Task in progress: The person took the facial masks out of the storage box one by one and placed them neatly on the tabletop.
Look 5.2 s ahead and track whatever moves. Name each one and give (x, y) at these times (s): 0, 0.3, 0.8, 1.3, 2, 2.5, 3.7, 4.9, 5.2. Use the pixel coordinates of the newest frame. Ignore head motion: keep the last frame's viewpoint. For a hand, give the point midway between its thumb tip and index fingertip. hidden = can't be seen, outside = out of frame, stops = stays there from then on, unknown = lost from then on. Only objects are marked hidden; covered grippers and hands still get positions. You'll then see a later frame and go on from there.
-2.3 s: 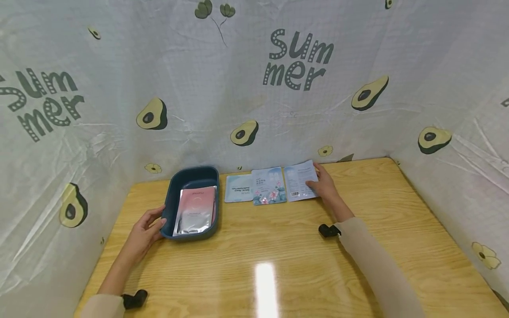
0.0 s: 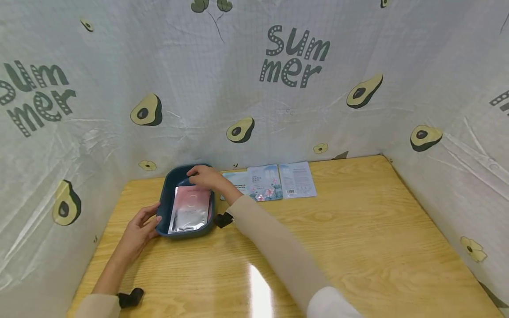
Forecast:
pink and silver mask packet: (191, 208) (190, 208) (189, 209) (188, 209) (187, 209) (188, 209) (184, 207) (202, 194) (215, 194)
right hand: (186, 177) (184, 183) (185, 183) (186, 182) (187, 180) (186, 181) (180, 187) (209, 175) (223, 175)

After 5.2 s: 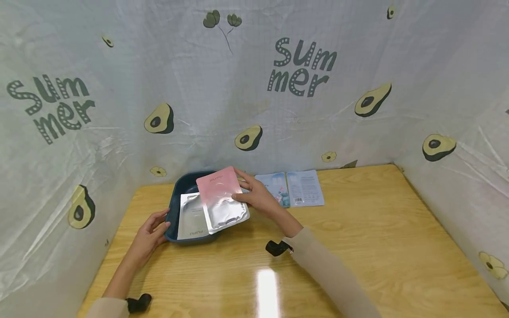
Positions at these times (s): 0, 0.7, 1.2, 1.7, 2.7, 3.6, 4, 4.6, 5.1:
pink and silver mask packet: (223, 200) (275, 190) (296, 186) (312, 181) (336, 177) (341, 182) (339, 183) stops
right hand: (231, 181) (283, 176) (306, 174) (322, 168) (346, 166) (348, 171) (346, 172) (346, 174) (341, 169)

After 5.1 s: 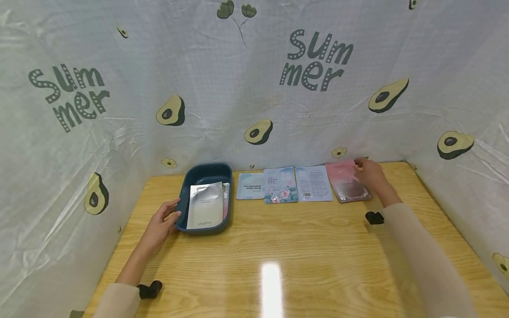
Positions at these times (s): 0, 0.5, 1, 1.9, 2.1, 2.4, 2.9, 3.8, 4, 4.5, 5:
right hand: (351, 166) (304, 164) (253, 175) (189, 182) (190, 183) (195, 186) (199, 187) (198, 186) (198, 186) (205, 183) (199, 184)

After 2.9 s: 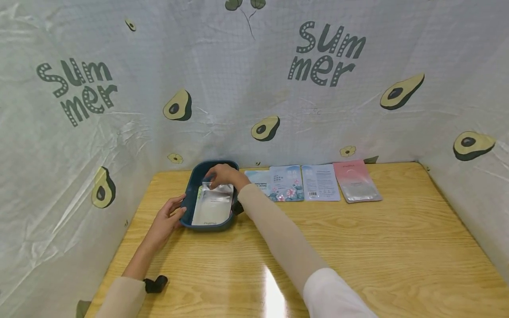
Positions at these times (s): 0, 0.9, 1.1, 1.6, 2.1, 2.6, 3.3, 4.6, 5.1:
silvery white mask packet: (213, 204) (212, 200) (212, 200) (206, 197) (203, 197) (202, 196) (213, 186) (240, 183) (245, 187)
right hand: (204, 184) (204, 183) (204, 182) (211, 180) (204, 181) (204, 180) (221, 172) (250, 172) (253, 180)

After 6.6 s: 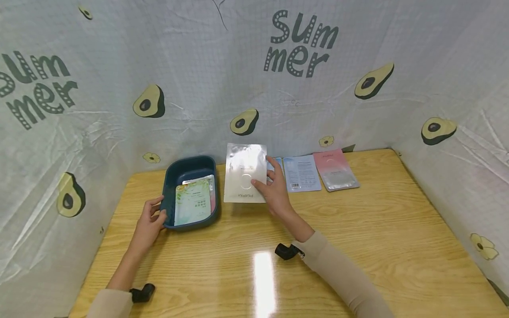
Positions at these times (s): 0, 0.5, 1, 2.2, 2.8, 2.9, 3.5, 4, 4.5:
silvery white mask packet: (246, 173) (249, 172) (261, 170) (323, 187) (348, 199) (352, 200) (365, 213) (360, 215) (353, 212)
right hand: (256, 168) (260, 167) (272, 165) (332, 181) (357, 190) (360, 190) (371, 203) (367, 206) (361, 205)

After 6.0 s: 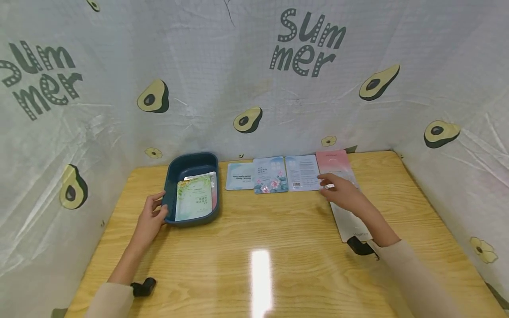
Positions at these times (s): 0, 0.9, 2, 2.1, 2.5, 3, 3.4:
right hand: (315, 184) (250, 176) (184, 167) (186, 171) (185, 181) (189, 178) (190, 176)

